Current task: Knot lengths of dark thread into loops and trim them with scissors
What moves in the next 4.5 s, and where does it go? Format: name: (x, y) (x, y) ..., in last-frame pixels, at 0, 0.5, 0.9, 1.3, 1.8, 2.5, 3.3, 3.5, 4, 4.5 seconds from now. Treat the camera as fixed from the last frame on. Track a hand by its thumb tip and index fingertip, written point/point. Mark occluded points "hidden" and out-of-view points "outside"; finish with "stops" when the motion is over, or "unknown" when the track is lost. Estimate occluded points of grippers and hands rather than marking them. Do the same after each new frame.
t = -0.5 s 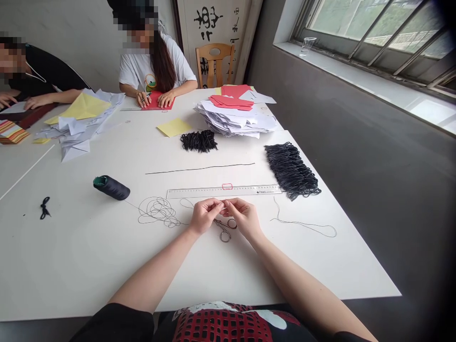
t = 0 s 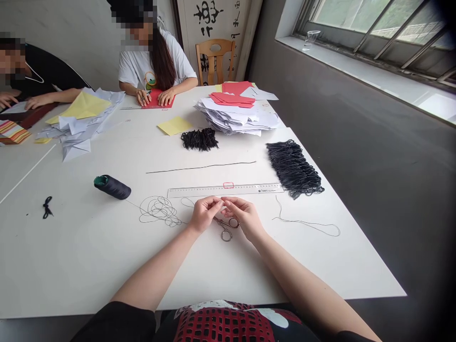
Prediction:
left hand: (223, 202)/(224, 209) (226, 204)/(227, 210) (228, 204)/(228, 211) (227, 204)/(229, 210) (224, 200)/(222, 207) (225, 203)/(225, 210) (228, 204)/(228, 211) (225, 212)/(225, 220) (221, 206)/(222, 201) (213, 198)/(212, 201)
right hand: (226, 202)/(221, 200) (224, 202)/(219, 201) (225, 202)/(219, 200) (227, 200)/(222, 201) (262, 179)/(259, 183) (226, 201)/(222, 203) (232, 197)/(233, 203) (254, 186)/(255, 191) (247, 190)/(248, 195) (238, 196)/(239, 200)

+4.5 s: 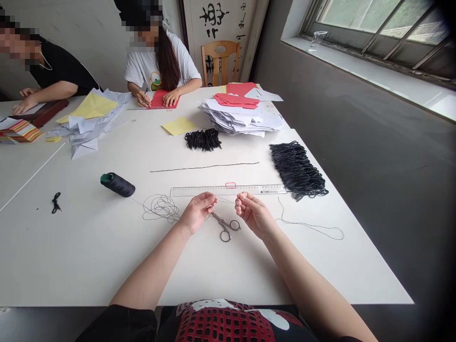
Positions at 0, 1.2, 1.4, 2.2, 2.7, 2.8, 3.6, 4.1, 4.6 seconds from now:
thin dark thread: (173, 212) (189, 211) (188, 207) (181, 197) (181, 197) (181, 197) (175, 206) stops
small metal scissors: (224, 225) (224, 225) (224, 225) (224, 225) (225, 225) (224, 225) (234, 219) stops
left hand: (215, 197)/(214, 201) (206, 194)/(206, 196) (191, 184)/(190, 187) (211, 218)/(212, 214) (208, 210)/(209, 215) (206, 209)/(208, 214) (216, 206)/(213, 210) (215, 207)/(212, 210) (215, 200)/(213, 201)
right hand: (240, 195)/(241, 200) (226, 208)/(224, 214) (235, 199)/(232, 204) (231, 205)/(230, 210) (225, 224)/(221, 228) (226, 226)/(221, 229) (229, 202)/(226, 207) (227, 205)/(227, 213) (228, 205)/(232, 210)

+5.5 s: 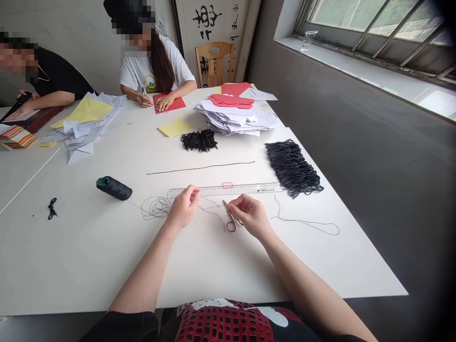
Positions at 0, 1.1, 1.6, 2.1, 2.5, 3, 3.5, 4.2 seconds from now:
left hand: (201, 195)/(202, 195) (227, 208)/(225, 212) stops
right hand: (227, 205)/(232, 209) (227, 203)/(231, 206) (225, 204)/(223, 208) (224, 205)/(223, 209) (224, 204)/(222, 208) (225, 205)/(226, 209) (225, 206)/(220, 204) (225, 205)/(223, 208)

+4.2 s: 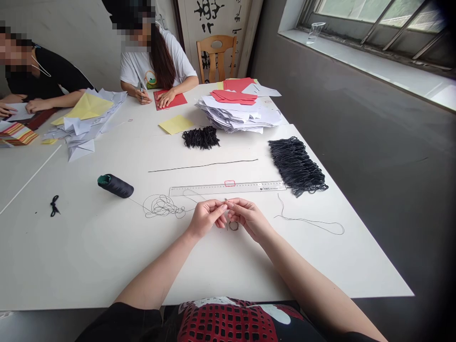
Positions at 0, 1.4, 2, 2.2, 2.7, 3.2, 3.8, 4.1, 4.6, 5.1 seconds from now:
left hand: (228, 206)/(229, 211) (227, 210)/(227, 215) (228, 210)/(227, 216) (229, 211)/(227, 217) (229, 211)/(229, 216) (228, 209)/(228, 214) (227, 208)/(228, 214) (227, 207)/(227, 214) (224, 204)/(225, 211) (220, 194)/(220, 200)

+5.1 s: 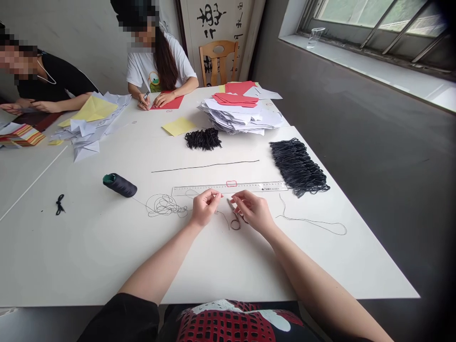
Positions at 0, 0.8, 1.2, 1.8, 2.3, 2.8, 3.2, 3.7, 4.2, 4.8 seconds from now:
left hand: (222, 193)/(222, 199) (227, 177)/(227, 183) stops
right hand: (235, 197)/(233, 200) (229, 176)/(229, 181) (229, 177)/(229, 181) (230, 176)/(228, 180) (231, 180)/(229, 183) (230, 182)/(229, 185) (232, 177)/(231, 180) (230, 178)/(230, 183) (232, 176)/(232, 182) (228, 179)/(224, 179)

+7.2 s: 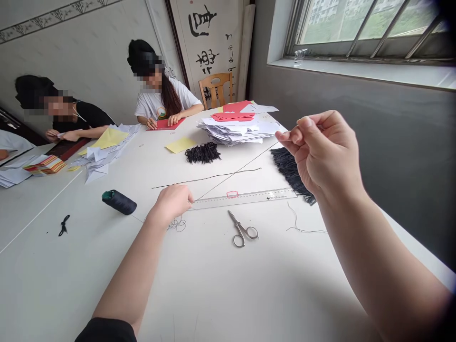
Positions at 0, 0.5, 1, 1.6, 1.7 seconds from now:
thin dark thread: (203, 196) (201, 215) (199, 216) (208, 206) (207, 206)
left hand: (193, 207)/(197, 203) (225, 196)/(224, 195) (230, 203)/(232, 194) (216, 198)/(214, 202) (216, 199)/(215, 202)
right hand: (292, 122)/(300, 132) (232, 166)/(241, 173) (221, 181)/(232, 186) (266, 147)/(272, 150) (250, 177)/(252, 175)

